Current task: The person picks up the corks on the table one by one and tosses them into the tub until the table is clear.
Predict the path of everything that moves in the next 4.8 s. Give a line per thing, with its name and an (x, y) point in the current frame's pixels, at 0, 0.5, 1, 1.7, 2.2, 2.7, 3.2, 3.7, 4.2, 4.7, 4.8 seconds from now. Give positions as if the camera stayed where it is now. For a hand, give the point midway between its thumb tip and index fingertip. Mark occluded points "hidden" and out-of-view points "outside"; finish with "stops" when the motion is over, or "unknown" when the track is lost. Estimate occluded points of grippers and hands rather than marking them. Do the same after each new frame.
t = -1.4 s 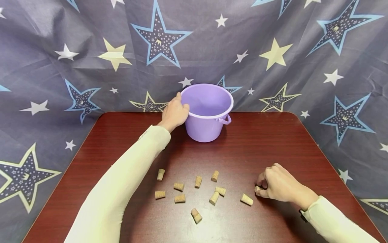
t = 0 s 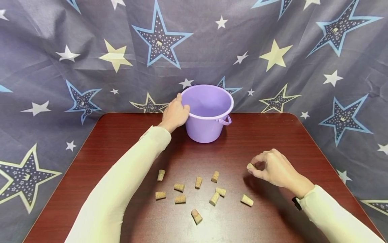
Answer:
pale cork: (250, 167) (247, 155) (245, 146) (239, 132) (235, 124) (232, 117) (228, 110) (223, 107) (220, 105) hidden hidden
right hand: (244, 168) (241, 155) (238, 146) (233, 133) (229, 126) (226, 119) (221, 113) (217, 109) stops

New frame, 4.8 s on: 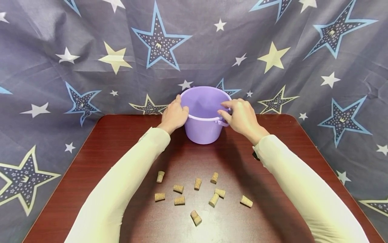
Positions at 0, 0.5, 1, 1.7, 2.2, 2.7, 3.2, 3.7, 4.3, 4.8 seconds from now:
right hand: (214, 109) (219, 115) (224, 125) (227, 139) (228, 148) (230, 157) (232, 166) (234, 177) (236, 190) (236, 197)

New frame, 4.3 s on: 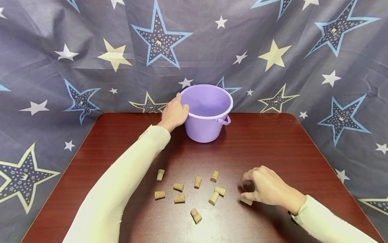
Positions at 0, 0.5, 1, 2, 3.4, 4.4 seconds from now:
pale cork: (246, 200) (246, 200) (245, 198) (242, 189) (241, 157) (236, 139)
right hand: (236, 189) (236, 196) (236, 198) (235, 190) (234, 158) (229, 140)

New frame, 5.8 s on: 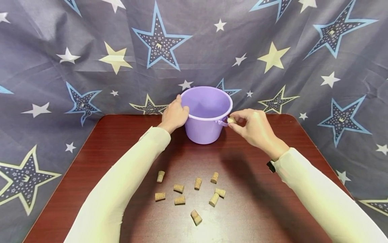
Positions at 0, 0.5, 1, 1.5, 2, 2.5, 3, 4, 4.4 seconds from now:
pale cork: (231, 121) (227, 114) (223, 108) (221, 106) (218, 106) hidden hidden hidden hidden
right hand: (224, 122) (221, 114) (217, 108) (214, 106) (212, 108) (210, 106) (212, 106) (212, 116) (213, 121)

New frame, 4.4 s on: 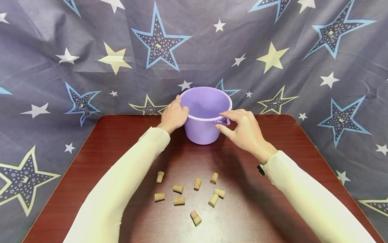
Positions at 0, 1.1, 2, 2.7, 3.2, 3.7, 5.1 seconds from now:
right hand: (212, 121) (215, 139) (213, 151) (212, 159) (210, 164) (209, 169) (207, 178)

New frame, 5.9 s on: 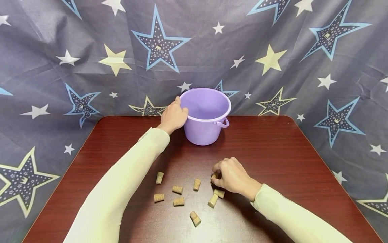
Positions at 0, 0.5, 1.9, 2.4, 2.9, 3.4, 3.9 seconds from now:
tan cork: (215, 176) (215, 169) (217, 146) (218, 137) (218, 130) (217, 123) (216, 117)
right hand: (208, 176) (209, 169) (210, 147) (211, 138) (212, 131) (211, 123) (210, 118)

